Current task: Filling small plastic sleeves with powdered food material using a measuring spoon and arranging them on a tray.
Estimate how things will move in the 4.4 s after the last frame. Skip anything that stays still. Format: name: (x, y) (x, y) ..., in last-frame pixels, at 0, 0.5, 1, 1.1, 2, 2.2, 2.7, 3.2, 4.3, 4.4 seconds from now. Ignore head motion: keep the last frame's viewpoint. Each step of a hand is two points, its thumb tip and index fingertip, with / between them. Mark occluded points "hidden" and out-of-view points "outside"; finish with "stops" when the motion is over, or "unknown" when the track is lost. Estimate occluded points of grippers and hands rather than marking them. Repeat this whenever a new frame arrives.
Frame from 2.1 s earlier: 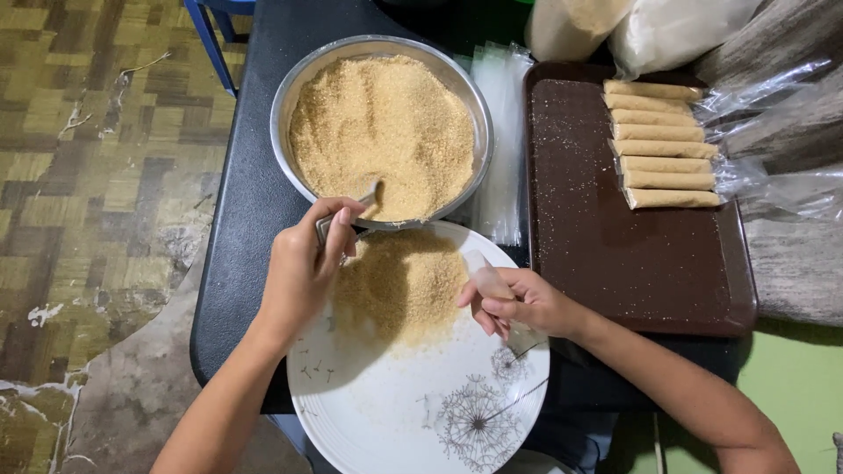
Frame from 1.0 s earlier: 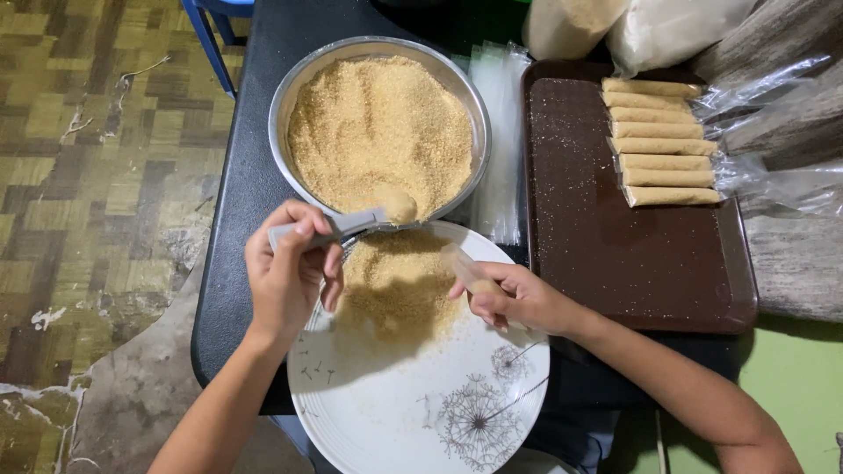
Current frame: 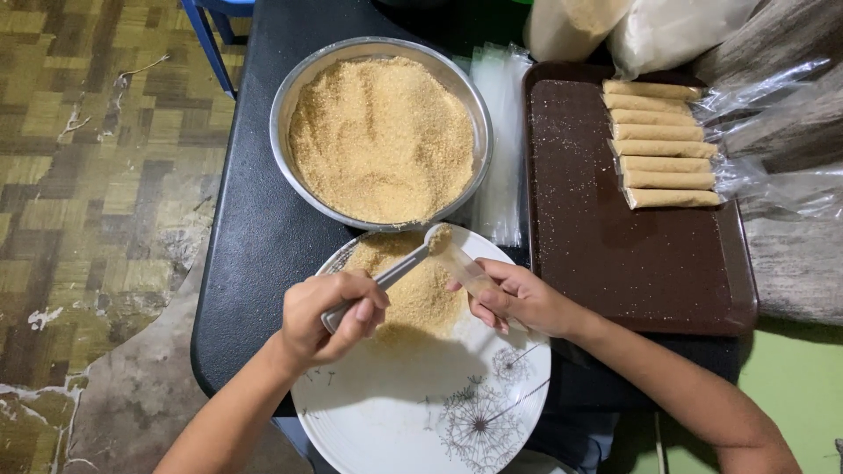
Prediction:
gray measuring spoon: (389, 276) (405, 292) (421, 294) (422, 296) (345, 309) (356, 291) (362, 258) (371, 257) (385, 271) (386, 274)
left hand: (367, 306)/(384, 306) (394, 330)/(404, 329) (400, 368)/(411, 339) (404, 343)/(407, 334) (368, 265)/(352, 311) (371, 250)/(361, 292) (359, 232)/(364, 261) (356, 229)/(376, 249) (370, 291)/(391, 278) (373, 294)/(392, 282)
right hand: (478, 289)/(457, 291) (480, 290)/(455, 289) (479, 291)/(456, 288) (484, 297)/(451, 287) (498, 288)/(471, 285) (494, 290)/(467, 285) (489, 287)/(464, 283) (477, 296)/(460, 283) (468, 302)/(464, 299) (469, 303)/(465, 299)

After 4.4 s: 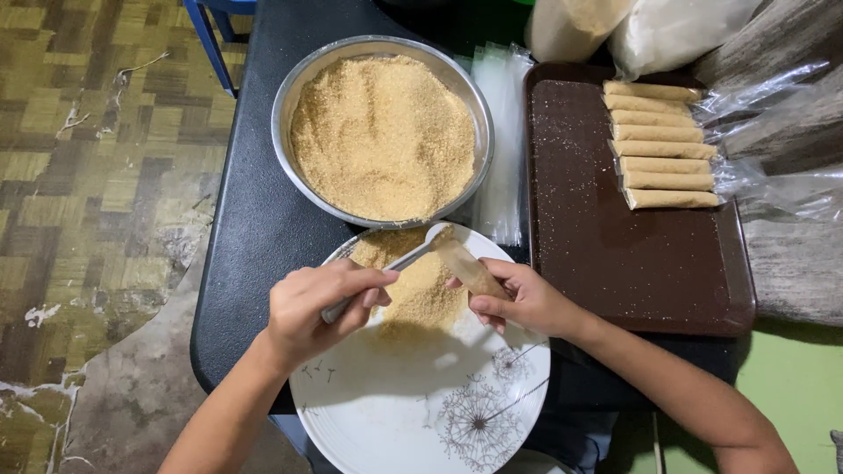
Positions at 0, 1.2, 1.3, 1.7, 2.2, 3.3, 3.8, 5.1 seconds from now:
gray measuring spoon: (389, 270) (353, 276) (354, 288) (367, 273) (376, 261) (377, 266) (392, 277) (409, 268)
narrow clear plastic sleeve: (489, 286) (503, 293) (502, 295) (500, 295) (493, 291) (480, 283) (484, 284) (506, 287)
left hand: (375, 289)/(394, 278) (351, 251)/(351, 286) (358, 249)/(347, 297) (376, 240)/(366, 279) (378, 243)/(384, 256) (368, 272)/(381, 263) (381, 298)/(397, 288) (405, 287)/(416, 267)
right hand: (470, 300)/(466, 297) (488, 308)/(477, 278) (489, 310)/(474, 267) (485, 307)/(462, 259) (480, 300)/(456, 270) (472, 303)/(458, 292) (473, 303)/(451, 281) (496, 306)/(477, 250)

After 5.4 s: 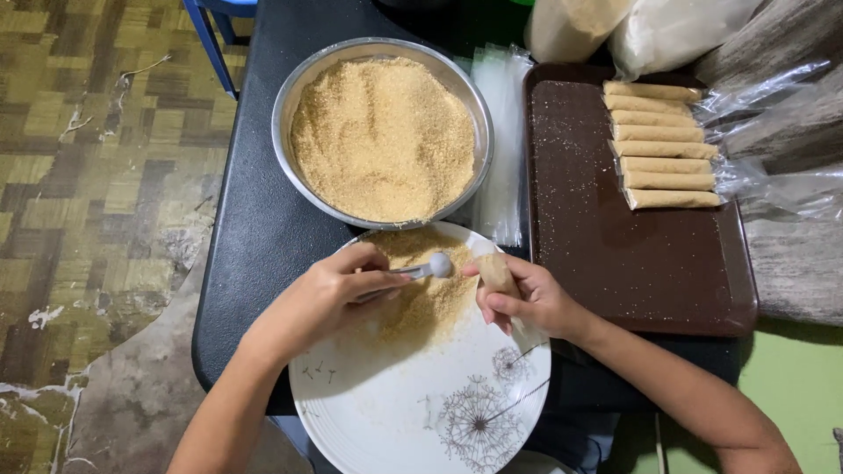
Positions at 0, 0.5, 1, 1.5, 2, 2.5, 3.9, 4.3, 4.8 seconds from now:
gray measuring spoon: (406, 274) (349, 266) (364, 266) (372, 256) (359, 252) (382, 273) (402, 285) (377, 272) (374, 266)
narrow clear plastic sleeve: (503, 286) (500, 284) (498, 283) (498, 281) (484, 283) (480, 282) (492, 284) (531, 269) (553, 261)
left hand: (392, 298)/(397, 287) (347, 268)/(365, 253) (360, 264)/(381, 254) (367, 242)/(375, 247) (343, 252)/(356, 243) (377, 286)/(383, 269) (372, 327)/(393, 313) (366, 299)/(375, 288) (366, 291)/(376, 281)
right hand: (489, 298)/(468, 270) (488, 292)/(466, 272) (486, 293)/(465, 276) (485, 286)/(464, 265) (473, 298)/(455, 283) (469, 295)/(452, 288) (479, 303)/(462, 284) (520, 288)/(504, 265) (544, 278)/(525, 254)

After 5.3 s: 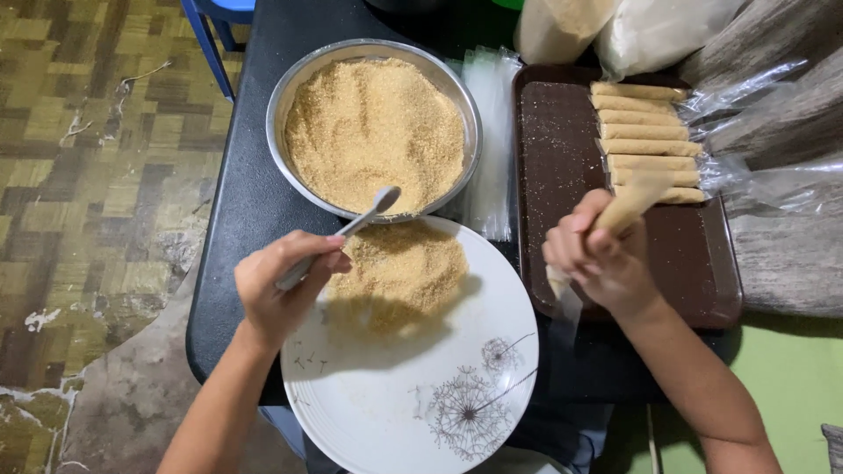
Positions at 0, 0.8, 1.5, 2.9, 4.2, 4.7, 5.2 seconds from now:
gray measuring spoon: (342, 234) (347, 242) (352, 242) (349, 239) (350, 239) (350, 240) (325, 267)
narrow clear plastic sleeve: (606, 226) (653, 291) (636, 269) (676, 223) stops
narrow clear plastic sleeve: hidden hidden hidden hidden hidden (499, 171) (708, 265)
left hand: (338, 250)/(342, 247) (339, 252)/(343, 241) (345, 247)/(347, 240) (342, 244)/(344, 237) (342, 242)/(351, 234) (345, 248)/(346, 237) (299, 236)/(321, 260)
right hand: (602, 236)/(577, 228) (732, 202)/(688, 228) (668, 274)/(669, 241) (697, 220)/(732, 166) (498, 195)/(491, 184) (500, 196)/(502, 187) (765, 203)/(741, 199)

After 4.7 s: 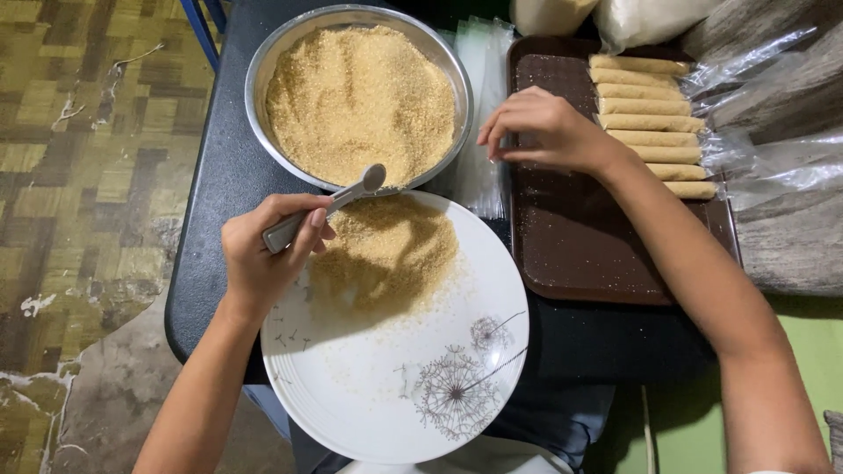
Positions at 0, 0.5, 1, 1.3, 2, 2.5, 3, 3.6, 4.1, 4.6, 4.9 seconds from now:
gray measuring spoon: (328, 205) (303, 235) (375, 251) (391, 256) (393, 269) (388, 271) (391, 278) (380, 283) (375, 279) (386, 288) (358, 250)
narrow clear plastic sleeve: (490, 138) (708, 216) (524, 321) (513, 307) (506, 310) (510, 310) (519, 306) (514, 294) (504, 302) (513, 314) (516, 308)
left hand: (323, 214)/(324, 202) (274, 200)/(299, 228) (398, 192)/(416, 226) (423, 208)/(433, 230) (427, 241)/(412, 271) (425, 237)/(410, 267) (428, 260)/(428, 273) (429, 271)/(425, 285) (422, 261)/(422, 275) (434, 266)/(432, 281) (389, 222)/(400, 234)
right hand: (492, 166)/(493, 156) (773, 138)/(746, 142) (474, 248)/(473, 277) (470, 236)/(453, 261) (453, 259)/(451, 271) (455, 281)/(434, 262) (469, 272)/(442, 260) (470, 265)/(470, 293) (462, 284)/(440, 281) (450, 287)/(431, 290) (466, 267)/(439, 274)

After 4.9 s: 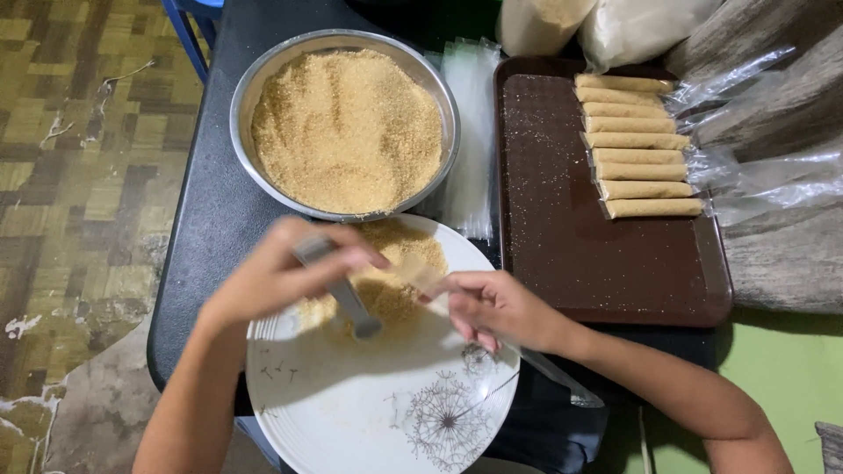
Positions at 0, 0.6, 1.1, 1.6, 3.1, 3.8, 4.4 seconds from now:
gray measuring spoon: (340, 286) (302, 154) (299, 179) (291, 177) (337, 259) (329, 253) (346, 209)
left hand: (371, 257)/(384, 267) (303, 141)/(302, 146) (287, 151)/(309, 171) (276, 152)/(299, 164) (321, 263)/(335, 277) (293, 276)/(317, 282) (327, 187)/(343, 205)
right hand: (452, 298)/(426, 301) (469, 263)/(431, 283) (462, 268)/(432, 278) (455, 279)/(432, 278) (447, 307)/(428, 276) (446, 314)/(429, 274) (446, 306)/(433, 257)

